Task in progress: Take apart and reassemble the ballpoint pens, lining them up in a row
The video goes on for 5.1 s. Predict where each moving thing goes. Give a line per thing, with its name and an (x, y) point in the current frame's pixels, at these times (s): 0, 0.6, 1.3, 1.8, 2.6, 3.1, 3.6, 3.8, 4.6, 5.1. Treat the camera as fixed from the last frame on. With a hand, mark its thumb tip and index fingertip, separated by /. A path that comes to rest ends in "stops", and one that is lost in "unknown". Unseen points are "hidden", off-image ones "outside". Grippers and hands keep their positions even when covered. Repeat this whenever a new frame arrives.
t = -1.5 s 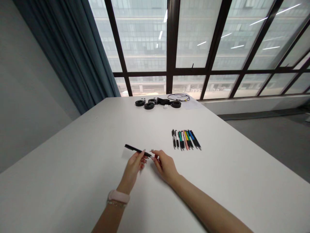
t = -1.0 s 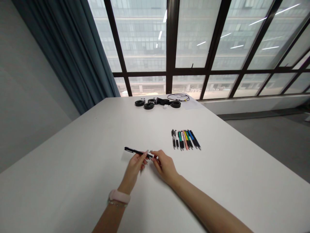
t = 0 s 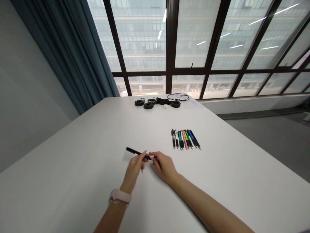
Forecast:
left hand: (146, 152)/(148, 156) (144, 151)/(147, 154) (142, 150)/(143, 153) (142, 150)/(144, 153) stops
right hand: (153, 159)/(149, 156) (162, 150)/(160, 144) (155, 156)/(153, 152) (153, 159)/(153, 152) (152, 161)/(150, 155) (152, 162)/(150, 157) (152, 161)/(151, 160) (152, 161)/(152, 157) (150, 164)/(149, 158) (153, 160)/(151, 158)

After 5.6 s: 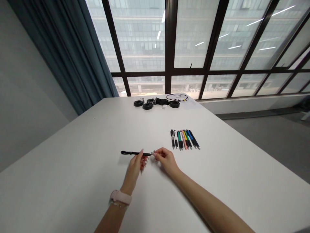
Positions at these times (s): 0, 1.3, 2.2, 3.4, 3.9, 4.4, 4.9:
right hand: (153, 154)/(154, 155) (154, 151)/(156, 159) (154, 151)/(155, 160) (154, 151)/(154, 155) (156, 148)/(157, 158) (154, 151)/(156, 157) (157, 148)/(158, 157)

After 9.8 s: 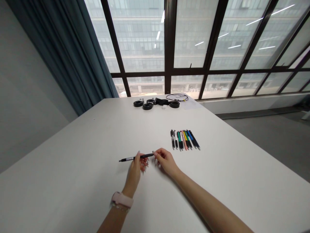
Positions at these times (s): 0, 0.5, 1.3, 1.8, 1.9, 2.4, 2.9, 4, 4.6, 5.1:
right hand: (154, 152)/(155, 156) (154, 151)/(157, 159) (157, 150)/(158, 162) (154, 152)/(156, 165) (154, 152)/(156, 166) (154, 152)/(157, 166) (154, 152)/(156, 164) (157, 151)/(157, 150) (156, 151)/(158, 155) (157, 149)/(158, 152)

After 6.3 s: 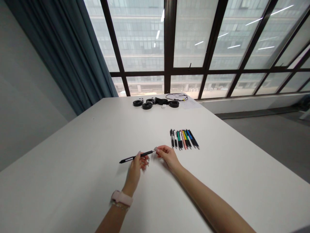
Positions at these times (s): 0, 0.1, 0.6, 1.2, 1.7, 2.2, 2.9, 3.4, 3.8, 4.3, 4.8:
right hand: (156, 150)/(156, 150) (156, 150)/(155, 150) (156, 150)/(156, 152) (155, 149)/(158, 156) (155, 149)/(157, 158) (155, 150)/(158, 162) (154, 151)/(156, 164) (157, 148)/(158, 162) (154, 152)/(156, 155) (154, 151)/(155, 157) (154, 150)/(155, 161)

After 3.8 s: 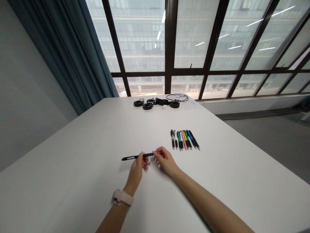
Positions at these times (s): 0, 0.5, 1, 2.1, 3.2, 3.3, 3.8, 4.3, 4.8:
black ballpoint pen: (139, 157) (139, 156) (139, 157) (140, 156) (145, 153) (144, 153) (158, 141) (168, 139) (171, 137)
left hand: (143, 151)/(147, 159) (143, 152)/(147, 159) (143, 152)/(147, 160) (143, 152)/(147, 160) (132, 148)/(142, 151) (131, 148)/(142, 150) (132, 148)/(138, 147) (135, 148)/(140, 147) (136, 148)/(141, 148)
right hand: (154, 152)/(156, 155) (154, 151)/(156, 157) (155, 150)/(155, 162) (161, 147)/(156, 153) (157, 150)/(157, 157) (157, 150)/(156, 156) (167, 146)/(164, 141) (171, 146)/(168, 142) (169, 149)/(169, 147)

